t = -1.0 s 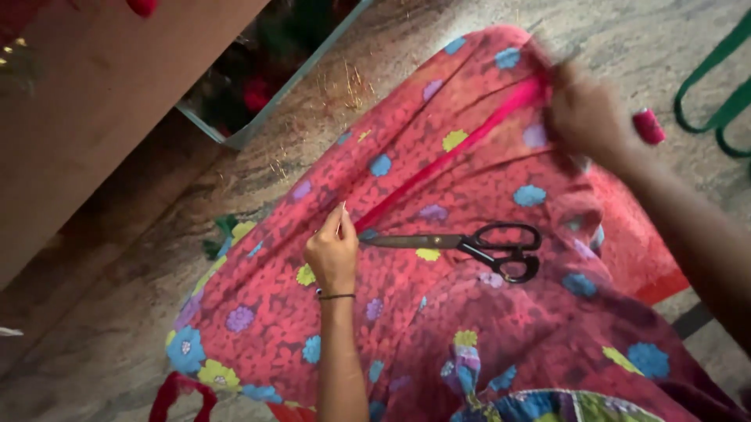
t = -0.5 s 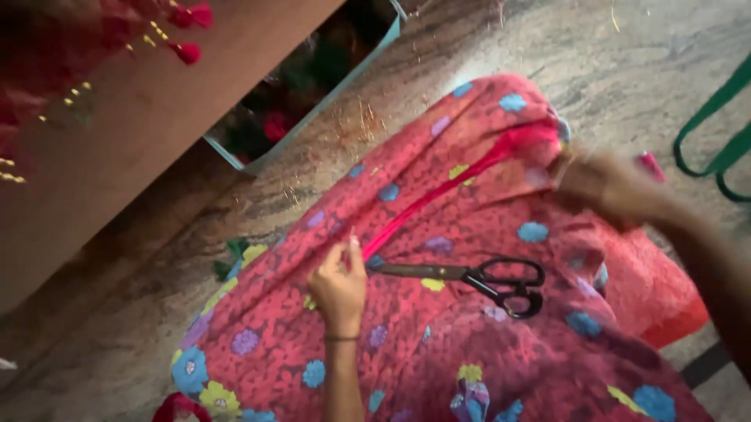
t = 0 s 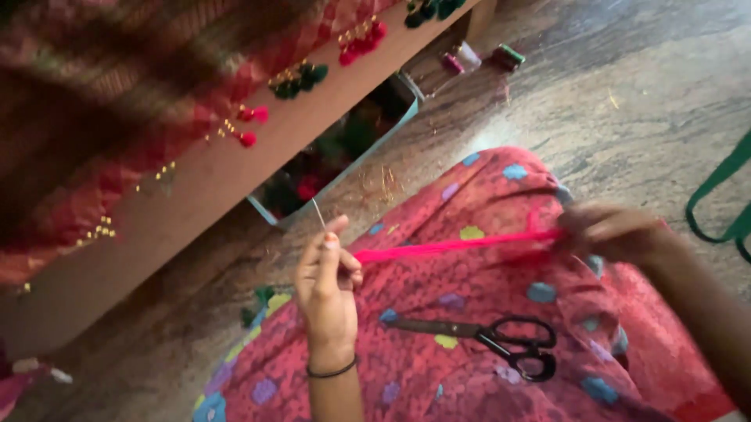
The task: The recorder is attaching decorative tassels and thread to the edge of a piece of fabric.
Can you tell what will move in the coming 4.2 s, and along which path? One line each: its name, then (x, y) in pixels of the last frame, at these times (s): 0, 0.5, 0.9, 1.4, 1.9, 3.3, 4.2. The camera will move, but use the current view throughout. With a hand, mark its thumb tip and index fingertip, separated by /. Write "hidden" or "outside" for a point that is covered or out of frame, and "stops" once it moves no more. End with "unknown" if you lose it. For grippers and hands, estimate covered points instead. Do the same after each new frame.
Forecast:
bright pink thread bundle: (458, 245) (503, 209) (491, 218) (481, 215) (489, 191) (524, 179) (470, 196)
small brown comb: (540, 257) (471, 249) (550, 176) (536, 117) (514, 111) (570, 122) (534, 149)
left hand: (329, 239)/(342, 222) (425, 274)/(436, 266) (424, 266)/(434, 259) (413, 271)/(421, 265) (440, 235)/(453, 232) (470, 221)/(470, 199) (380, 228)/(378, 207)
right hand: (593, 233)/(561, 225) (528, 240)/(504, 226) (549, 191)/(544, 186) (538, 147)/(538, 146) (531, 132)/(524, 131) (587, 134)/(602, 136) (543, 169)/(546, 160)

